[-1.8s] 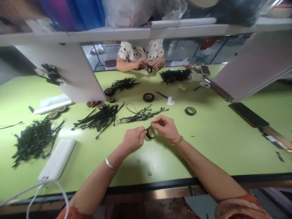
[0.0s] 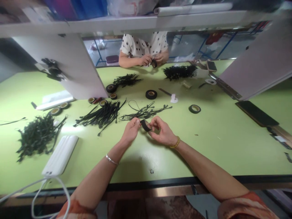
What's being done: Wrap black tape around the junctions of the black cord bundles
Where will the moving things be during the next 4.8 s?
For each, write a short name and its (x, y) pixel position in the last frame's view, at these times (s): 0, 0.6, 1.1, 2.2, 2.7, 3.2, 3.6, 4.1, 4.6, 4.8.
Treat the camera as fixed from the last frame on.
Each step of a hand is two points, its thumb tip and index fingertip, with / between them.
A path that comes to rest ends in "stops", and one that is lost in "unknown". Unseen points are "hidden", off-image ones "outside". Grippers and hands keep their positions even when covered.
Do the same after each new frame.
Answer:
black tape roll: (146, 125) (151, 126) (151, 124) (151, 126) (149, 125) (146, 125) (149, 125) (152, 125) (150, 124) (150, 127)
black cord bundle: (140, 122) (142, 123) (144, 123) hidden (144, 125) (141, 121) (146, 124) stops
left hand: (140, 120)/(140, 126) (151, 133)/(147, 135) (144, 123)/(143, 128) (152, 135)/(150, 134) (143, 125)/(144, 126) (141, 122)/(141, 125) (145, 125)/(145, 130) (151, 133)/(149, 135) (145, 122)/(144, 129) (147, 122)/(144, 128)
right hand: (148, 134)/(152, 127) (148, 127)/(152, 121) (152, 127)/(158, 123) (150, 126)/(157, 120) (151, 128)/(158, 125) (148, 129)/(153, 125) (152, 121)/(150, 119) (151, 125)/(158, 119) (152, 123)/(158, 123) (153, 118)/(153, 123)

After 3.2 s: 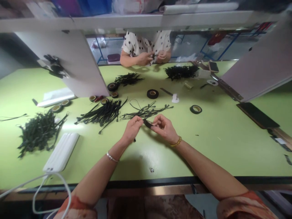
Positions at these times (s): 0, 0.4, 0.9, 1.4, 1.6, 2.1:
black tape roll: (148, 123) (151, 124) (154, 125) (152, 123) (151, 126) (155, 126)
left hand: (143, 121)/(142, 124) (146, 124)/(146, 129) (152, 132)/(150, 134) (146, 121)/(145, 128) (149, 121)/(145, 127) (154, 134)/(152, 137)
right hand: (150, 128)/(155, 124) (153, 120)/(151, 118) (152, 124)/(159, 118) (154, 122)/(160, 122) (155, 117)/(154, 122) (151, 123)/(157, 118)

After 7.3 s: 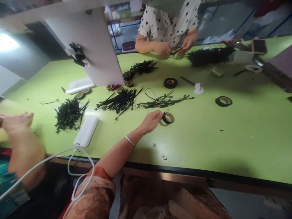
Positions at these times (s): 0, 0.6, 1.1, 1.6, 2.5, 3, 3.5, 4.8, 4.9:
black tape roll: (168, 118) (158, 103) (172, 112) (174, 116) (172, 119) (174, 123) (173, 125) (172, 120) (170, 120)
black cord bundle: (163, 115) (153, 110) (166, 115) (167, 120) (167, 116) (170, 117) (169, 118) (170, 115) (167, 111)
left hand: (164, 113)/(159, 120) (158, 108)/(155, 109) (166, 117)/(165, 118) (169, 123)/(166, 125) (170, 117)/(165, 120) (170, 118)/(166, 122) (169, 118)/(164, 124) (175, 117)/(170, 126) (169, 110)/(166, 120)

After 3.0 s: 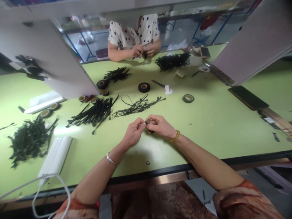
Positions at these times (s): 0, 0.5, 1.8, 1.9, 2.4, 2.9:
black tape roll: (150, 128) (148, 130) (149, 124) (147, 124) (143, 122) (145, 123)
black cord bundle: (145, 123) (144, 124) (145, 120) (140, 118) (138, 119) (142, 121)
left hand: (145, 124)/(143, 128) (144, 124)/(141, 131) (148, 122)/(146, 132) (141, 117)/(142, 127) (138, 115)/(138, 126) (142, 124)/(143, 127)
right hand: (147, 128)/(146, 126) (143, 129)/(145, 129) (148, 119)/(147, 121) (145, 121)/(145, 123) (143, 120)/(141, 116) (143, 119)/(148, 125)

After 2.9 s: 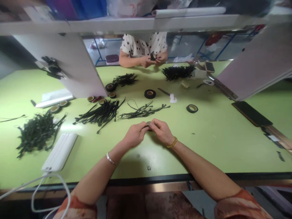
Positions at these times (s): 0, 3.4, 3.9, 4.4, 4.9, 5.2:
black cord bundle: hidden (138, 119) (128, 114) (131, 122) (148, 124) (145, 119)
left hand: (147, 128)/(148, 131) (137, 119)/(137, 120) (127, 111)/(125, 112) (131, 113)/(129, 115) (148, 123)/(148, 126) (143, 122)/(141, 123)

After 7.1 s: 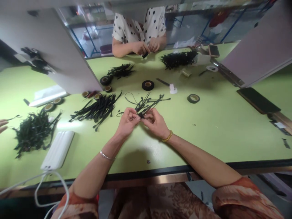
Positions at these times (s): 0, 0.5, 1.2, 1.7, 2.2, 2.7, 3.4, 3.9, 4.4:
black tape roll: (145, 120) (147, 117) (148, 114) (151, 118) (145, 121) (145, 120) (148, 129) (151, 114) (146, 121)
black cord bundle: (141, 116) (144, 116) (147, 120) (147, 124) (138, 117) (143, 116) (145, 124) (149, 121) hidden
left hand: (142, 118)/(138, 116) (142, 120)/(143, 118) (144, 121)/(144, 121) (143, 124)/(143, 126) (138, 118)/(136, 121) (141, 119)/(140, 123) (147, 127)/(143, 131) (148, 125)/(146, 127) unknown
right hand: (141, 120)/(145, 114) (144, 120)/(144, 111) (151, 114)/(148, 107) (152, 118)/(150, 110) (149, 128)/(148, 124) (149, 114)/(151, 112) (143, 123)/(147, 125) (150, 114)/(158, 108) (144, 120)/(150, 121)

